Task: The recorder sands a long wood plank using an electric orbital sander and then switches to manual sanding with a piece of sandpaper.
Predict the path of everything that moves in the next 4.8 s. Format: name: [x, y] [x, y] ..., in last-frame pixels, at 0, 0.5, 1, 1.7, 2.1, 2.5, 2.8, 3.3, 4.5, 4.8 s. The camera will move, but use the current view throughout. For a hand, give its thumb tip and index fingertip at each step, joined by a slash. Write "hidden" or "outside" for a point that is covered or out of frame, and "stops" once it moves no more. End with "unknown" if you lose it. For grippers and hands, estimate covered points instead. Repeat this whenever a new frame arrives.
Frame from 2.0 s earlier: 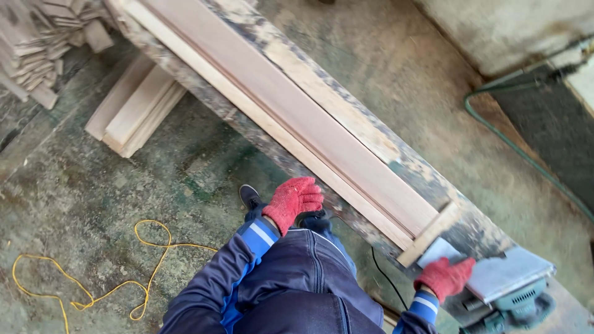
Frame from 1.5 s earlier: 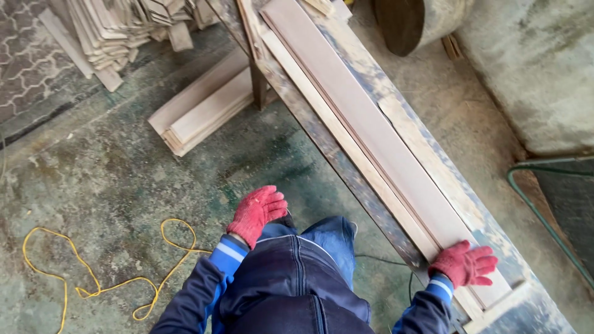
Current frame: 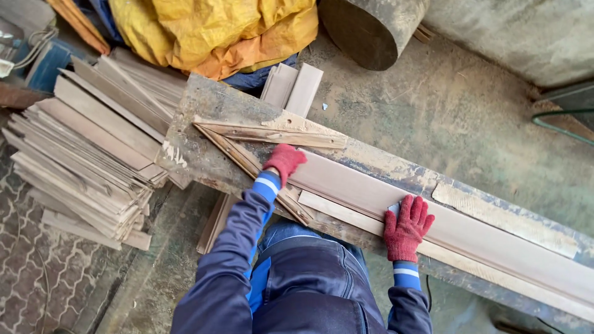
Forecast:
piece of pale blue sandpaper: [400, 212] [411, 224] [361, 203] [318, 174] [323, 172] [314, 175] hidden hidden [412, 199] [335, 179]
left hand: [302, 158]/[298, 160] [300, 171]/[293, 162] [277, 156]/[298, 163] [267, 149]/[306, 153] [266, 146]/[311, 150] [264, 148]/[310, 149] [265, 145]/[310, 147] [306, 179]/[300, 161] [296, 184]/[288, 168] [307, 185]/[298, 169]
right hand: [387, 213]/[407, 196] [400, 224]/[418, 206] [347, 205]/[359, 185] [291, 188]/[299, 152] [295, 183]/[307, 147] [299, 176]/[301, 151] [309, 171]/[314, 146] [404, 187]/[411, 173] [397, 188]/[393, 191] [334, 167]/[333, 177]

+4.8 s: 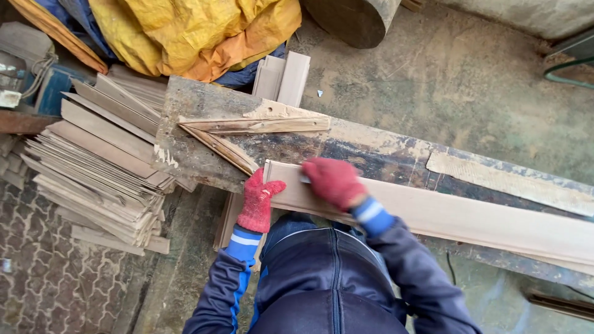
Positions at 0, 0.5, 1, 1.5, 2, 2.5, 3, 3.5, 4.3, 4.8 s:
long pale wood plank: [441, 215] [450, 205] [461, 205] [428, 201] [426, 203] [432, 204] [435, 204] [452, 206] [458, 203] [468, 203]
piece of pale blue sandpaper: [313, 177] [473, 192] [440, 189] [323, 190] [275, 185] [310, 189] [432, 193] [400, 188] [469, 201] [425, 192]
left hand: [287, 187]/[277, 172] [280, 181]/[265, 170] [276, 171]/[264, 161] [261, 181]/[276, 157] [269, 194]/[280, 163] [275, 198]/[282, 162] [269, 182]/[252, 155] [271, 202]/[280, 182] [318, 176]/[306, 158] [337, 178]/[327, 168]
right hand: [308, 166]/[312, 175] [456, 181]/[454, 174] [419, 191]/[421, 172] [315, 199]/[316, 177] [266, 196]/[272, 168] [300, 199]/[311, 174] [416, 189]/[438, 174] [381, 194]/[390, 171] [450, 200]/[474, 188] [403, 201]/[415, 177]

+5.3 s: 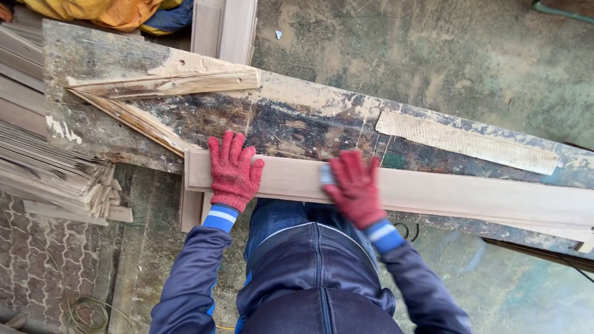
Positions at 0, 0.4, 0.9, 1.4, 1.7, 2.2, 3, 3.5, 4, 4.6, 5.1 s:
long pale wood plank: [404, 191] [399, 189] [394, 190] [390, 188] [386, 186] [386, 188] [375, 190] [369, 186] [366, 187] [380, 180] [382, 187]
piece of pale blue sandpaper: [335, 175] [320, 170] [359, 182] [416, 184] [298, 167] [404, 175] [297, 180] [321, 167] [388, 174] [471, 182] [406, 186]
left hand: [264, 160]/[253, 150] [262, 159]/[251, 149] [262, 158]/[250, 150] [262, 157]/[250, 148] [263, 158]/[252, 144] [256, 156]/[247, 138] [255, 156]/[244, 135] [253, 155]/[241, 133] [250, 153]/[239, 133] [255, 154]/[247, 133] [325, 157]/[309, 138]
right hand: [321, 189]/[328, 161] [308, 179]/[320, 151] [340, 191]/[356, 168] [387, 183]/[411, 162] [296, 172]/[309, 148] [393, 174]/[422, 162] [267, 191]/[273, 167] [311, 171]/[320, 145] [368, 171]/[391, 155] [447, 182]/[470, 166] [394, 191]/[405, 168]

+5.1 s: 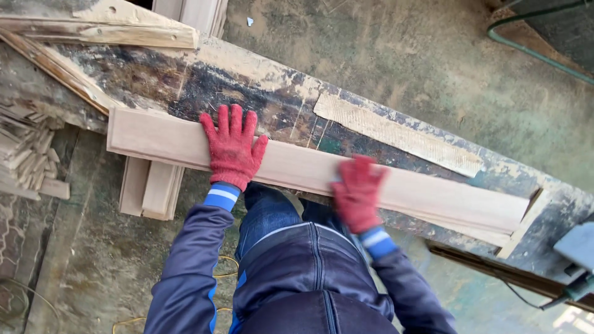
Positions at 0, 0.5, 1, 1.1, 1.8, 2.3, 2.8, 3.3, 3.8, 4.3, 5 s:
long pale wood plank: [320, 173] [315, 169] [321, 166] [322, 167] [321, 165] [313, 166] [322, 166] [319, 166] [312, 161] [325, 161] [337, 168]
piece of pale blue sandpaper: [349, 177] [399, 173] [390, 169] [429, 176] [431, 179] [340, 177] hidden hidden hidden [439, 186] [376, 167]
left hand: [266, 135]/[251, 112] [264, 134]/[253, 113] [266, 132]/[255, 112] [265, 133]/[254, 112] [264, 131]/[251, 110] [264, 131]/[252, 109] [259, 130]/[252, 110] [256, 126]/[248, 106] [259, 128]/[252, 106] [261, 126]/[254, 103] [356, 159]/[349, 141]
right hand: [337, 181]/[350, 159] [377, 177]/[391, 155] [366, 182]/[378, 157] [400, 182]/[414, 159] [409, 182]/[426, 163] [317, 191]/[325, 166] [271, 179]/[276, 152] [263, 183]/[269, 159] [319, 176]/[339, 156] [415, 189]/[430, 170] [366, 177]/[376, 151]

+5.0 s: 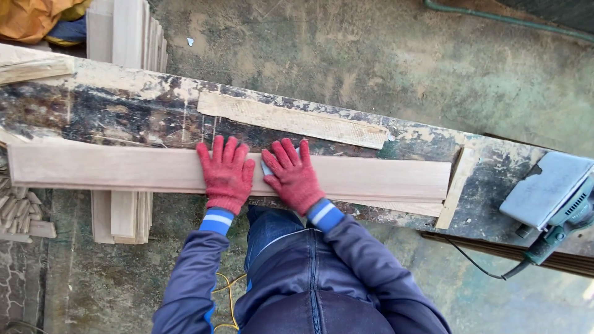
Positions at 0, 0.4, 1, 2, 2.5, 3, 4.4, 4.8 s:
long pale wood plank: [237, 173] [235, 170] [232, 171] [226, 167] [208, 163] [218, 168] [253, 158] [255, 155]
piece of pale blue sandpaper: [276, 166] [398, 163] [418, 166] [281, 177] [338, 179] [391, 180] [432, 183] [415, 163]
left hand: [254, 161]/[246, 145] [252, 160]/[245, 146] [251, 158]/[244, 145] [244, 155]/[236, 138] [246, 155]/[238, 136] [244, 155]/[238, 137] [325, 158]/[322, 137] [328, 155]/[326, 135]
right hand: [268, 177]/[270, 149] [377, 167]/[392, 147] [395, 169]/[409, 148] [271, 193]/[268, 168] [266, 186]/[268, 163] [377, 185]/[391, 171] [413, 183]/[424, 165] [399, 160]/[417, 143]

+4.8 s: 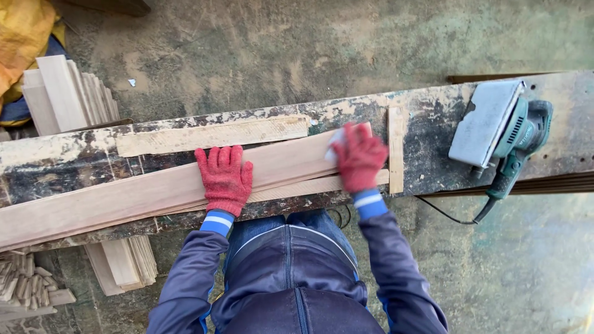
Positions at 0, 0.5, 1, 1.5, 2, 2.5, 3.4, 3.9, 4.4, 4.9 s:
long pale wood plank: [172, 186] [173, 182] [175, 182] [163, 190] [172, 200] [185, 199] [217, 175] [232, 174] [230, 173] [202, 175]
piece of pale blue sandpaper: [342, 146] [360, 140] [363, 168] [362, 177] [394, 219] [416, 196] [398, 166] [410, 161] [412, 184] [390, 180]
left hand: [252, 163]/[242, 146] [253, 161]/[242, 145] [254, 160]/[243, 145] [257, 172]/[243, 157] [283, 208]/[279, 166] [285, 207]/[284, 168] [328, 167]/[322, 141] [331, 164]/[324, 138] [329, 162]/[321, 137] [277, 160]/[268, 137]
right hand: [326, 147]/[337, 125] [361, 125]/[370, 124] [367, 153]/[374, 149] [372, 159]/[375, 161] [419, 213]/[411, 215] [441, 186]/[436, 187] [404, 148]/[410, 151] [413, 146]/[422, 142] [411, 166]/[425, 158] [386, 163]/[393, 149]

